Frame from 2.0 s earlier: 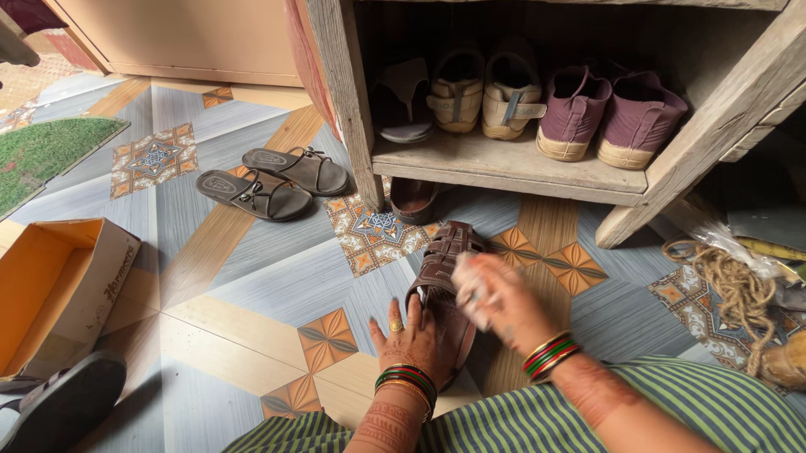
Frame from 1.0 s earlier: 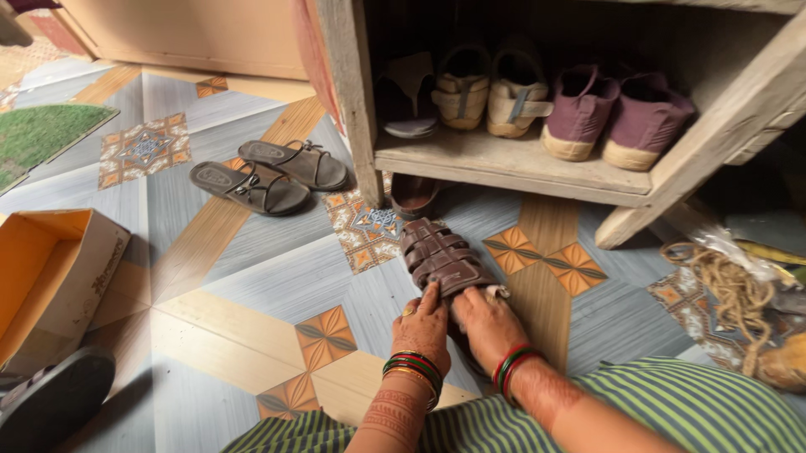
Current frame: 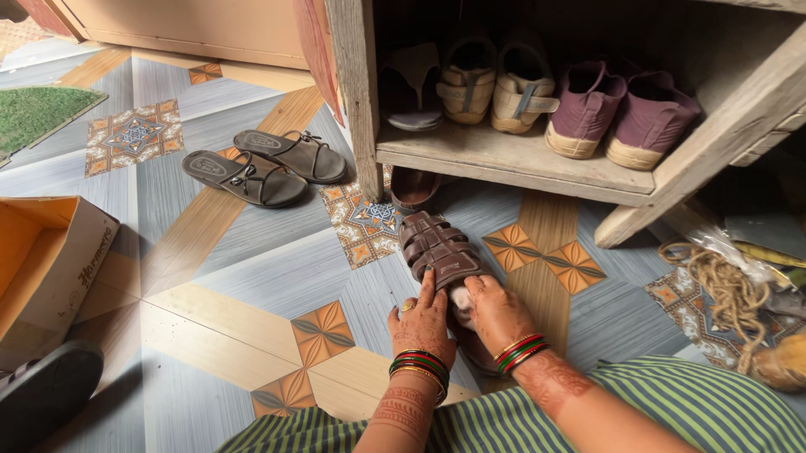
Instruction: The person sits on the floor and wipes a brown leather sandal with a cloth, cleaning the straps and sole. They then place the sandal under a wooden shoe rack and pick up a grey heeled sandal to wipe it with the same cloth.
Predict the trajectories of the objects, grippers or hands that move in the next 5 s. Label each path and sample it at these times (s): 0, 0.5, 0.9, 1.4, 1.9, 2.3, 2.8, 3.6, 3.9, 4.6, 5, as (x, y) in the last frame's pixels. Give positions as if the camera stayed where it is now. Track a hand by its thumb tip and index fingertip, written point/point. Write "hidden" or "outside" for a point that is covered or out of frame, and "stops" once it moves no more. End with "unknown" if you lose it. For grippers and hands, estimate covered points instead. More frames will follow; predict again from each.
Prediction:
pale pink wiping cloth: (463, 301) (475, 315) (493, 328) (490, 305) (503, 346) (492, 301) hidden hidden hidden (491, 336) (485, 333)
left hand: (451, 344)/(442, 289) (445, 341)/(442, 290) (457, 354)/(439, 292) (483, 365)/(438, 291) (482, 360)/(437, 292) (487, 361)/(439, 292) (478, 360)/(442, 290) (477, 355)/(436, 282) (479, 356)/(435, 281) (474, 356)/(432, 286) (470, 358)/(434, 286)
right hand: (473, 305)/(469, 287) (492, 334)/(460, 316) (509, 347)/(504, 353) (493, 332)/(490, 314) (495, 336)/(493, 345) (510, 308)/(496, 286) (477, 310)/(469, 294) (447, 295)/(437, 284) (456, 300)/(448, 298) (506, 343)/(485, 340) (498, 375)/(470, 336)

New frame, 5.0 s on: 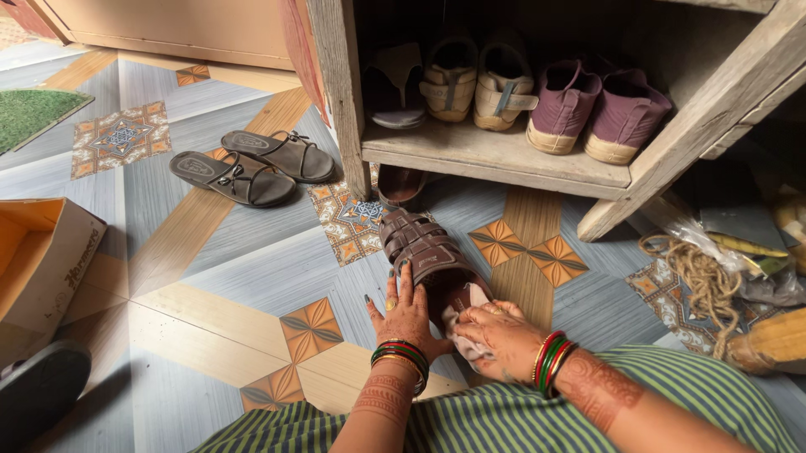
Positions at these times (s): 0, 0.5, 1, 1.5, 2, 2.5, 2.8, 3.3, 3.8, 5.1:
brown leather strapped sandal: (441, 277) (442, 281) (445, 282) (454, 275) (452, 274) (448, 272) (461, 294) (459, 299) (457, 294) (446, 286)
pale pink wiping cloth: (467, 326) (477, 349) (473, 345) (504, 283) (530, 283) (517, 283) (518, 283) (512, 278) (510, 269) (473, 260)
left hand: (453, 350)/(417, 282) (453, 349)/(416, 284) (445, 351)/(420, 282) (464, 332)/(443, 288) (444, 357)/(438, 320) (416, 367)/(417, 329) (411, 373)/(414, 347) (437, 392)/(421, 340) (451, 359)/(440, 316) (453, 321)/(454, 298)
right hand: (480, 367)/(452, 329) (484, 363)/(472, 335) (484, 356)/(474, 352) (491, 298)/(494, 282) (535, 270)/(529, 267) (524, 265)/(514, 261) (526, 265)/(515, 261) (520, 255)/(505, 255) (515, 253)/(508, 249) (476, 289)/(471, 246)

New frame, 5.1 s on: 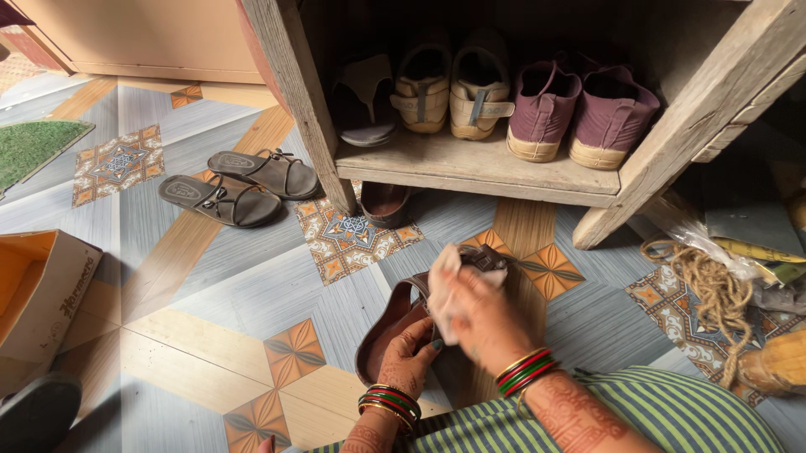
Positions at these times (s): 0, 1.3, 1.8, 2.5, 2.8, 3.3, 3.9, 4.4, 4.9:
brown leather strapped sandal: (423, 315) (441, 311) (440, 313) (440, 313) (440, 313) (441, 308) (434, 309) (422, 310) (410, 314)
pale pink wiping cloth: (450, 287) (455, 291) (450, 295) (450, 301) (448, 301) (486, 267) (494, 257) (452, 265) (428, 289)
left hand: (438, 347)/(440, 321) (413, 342)/(410, 315) (358, 401)/(362, 376) (288, 355)/(293, 344) (303, 350)/(303, 349) (420, 331)/(420, 311) (422, 310)/(427, 299) (400, 294)/(433, 300) (400, 289)/(420, 296)
right hand: (454, 317)/(447, 272) (454, 306)/(454, 278) (451, 315)/(452, 286) (455, 321)/(454, 291) (454, 319)/(452, 291) (474, 286)/(493, 250) (485, 285)/(488, 249) (464, 290)/(454, 267) (448, 314)/(443, 283)

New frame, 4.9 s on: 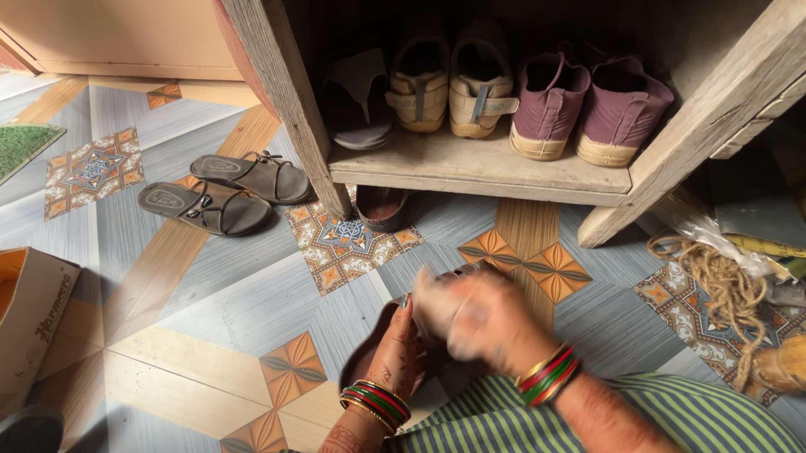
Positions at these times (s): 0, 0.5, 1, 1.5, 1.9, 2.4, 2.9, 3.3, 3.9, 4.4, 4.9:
brown leather strapped sandal: (418, 330) (416, 336) (413, 338) (413, 337) (414, 337) (411, 337) (412, 338) (410, 338) (409, 337) (405, 339) (435, 339)
pale pink wiping cloth: (435, 299) (431, 306) (474, 289) (475, 291) (458, 309) (460, 301) (469, 296) (447, 329) (436, 315) (436, 329) (477, 281)
left hand: (404, 299)/(424, 303) (422, 334)/(404, 305) (420, 330)/(398, 307) (419, 329)/(398, 304) (418, 330)/(412, 302) (419, 330)/(406, 306) (422, 326)/(403, 302) (420, 332)/(402, 308) (410, 328)/(410, 304) (413, 319)/(409, 305) (431, 312)/(411, 288)
right hand: (458, 326)/(450, 293) (446, 336)/(422, 309) (492, 306)/(476, 291) (481, 305)/(476, 302) (478, 316)/(473, 310) (471, 319)/(459, 285) (468, 323)/(464, 282) (453, 340)/(444, 310) (451, 340)/(444, 298) (450, 350)/(442, 314) (484, 311)/(476, 272)

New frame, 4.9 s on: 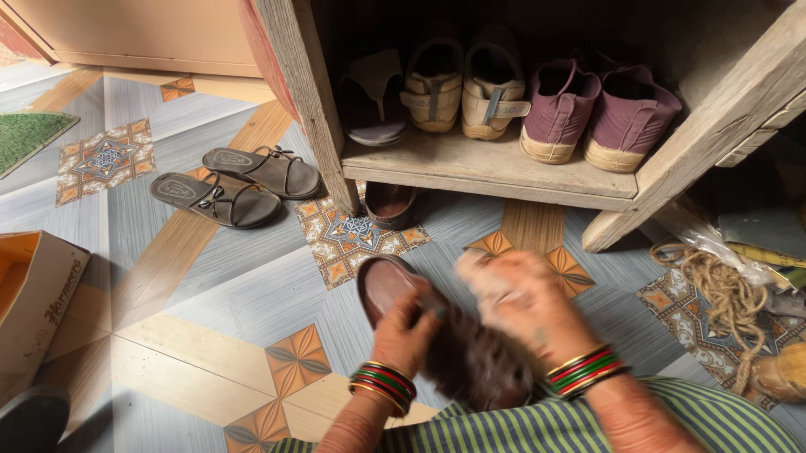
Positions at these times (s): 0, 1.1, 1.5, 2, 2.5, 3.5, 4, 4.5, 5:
brown leather strapped sandal: (443, 333) (420, 340) (427, 332) stops
pale pink wiping cloth: (485, 279) (511, 281) (503, 269) (469, 327) (483, 302) (487, 319) (455, 360) (475, 347) (494, 297)
left hand: (438, 309)/(418, 285) (455, 374)/(444, 332) (428, 361)/(437, 300) (420, 374)/(405, 291) (417, 375)/(406, 292) (408, 358)/(405, 294) (398, 350)/(402, 292) (402, 350)/(397, 291) (426, 352)/(395, 280)
right hand: (490, 309)/(484, 271) (514, 290)/(516, 256) (508, 289)/(510, 248) (470, 337)/(472, 295) (454, 348)/(439, 321) (503, 352)/(490, 324) (453, 356)/(451, 345) (462, 362)/(454, 347) (521, 281)/(503, 271)

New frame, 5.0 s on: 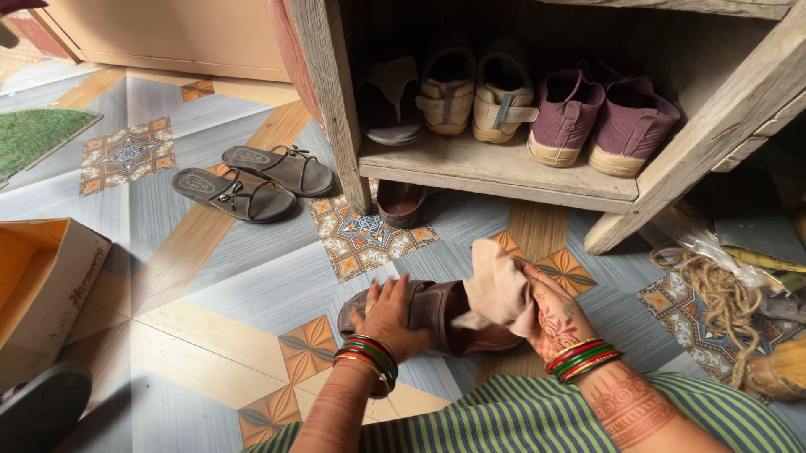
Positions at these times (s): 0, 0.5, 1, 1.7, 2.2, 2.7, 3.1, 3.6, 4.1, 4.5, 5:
brown leather strapped sandal: (433, 318) (433, 319) (434, 313) (430, 314) (426, 313) (427, 314) (442, 303) stops
pale pink wiping cloth: (497, 289) (402, 286) (412, 292) (399, 301) (387, 300) (353, 304) (411, 289) (393, 269) (357, 282) (400, 285) (423, 286)
left hand: (432, 340)/(404, 272) (392, 291)/(385, 259) (416, 316)/(416, 277) (416, 320)/(405, 300) (390, 306)/(389, 296) (368, 330)/(353, 312) (397, 319)/(394, 283) (390, 308)/(380, 269) (376, 308)/(358, 278) (397, 315)/(392, 283) (410, 312)/(406, 273)
right hand: (524, 275)/(507, 265) (464, 302)/(449, 292) (441, 343)/(439, 325) (439, 333)/(431, 318) (440, 333)/(432, 321) (442, 330)/(435, 316) (452, 318)/(447, 303) (455, 318)/(447, 298) (449, 323)/(439, 306) stops

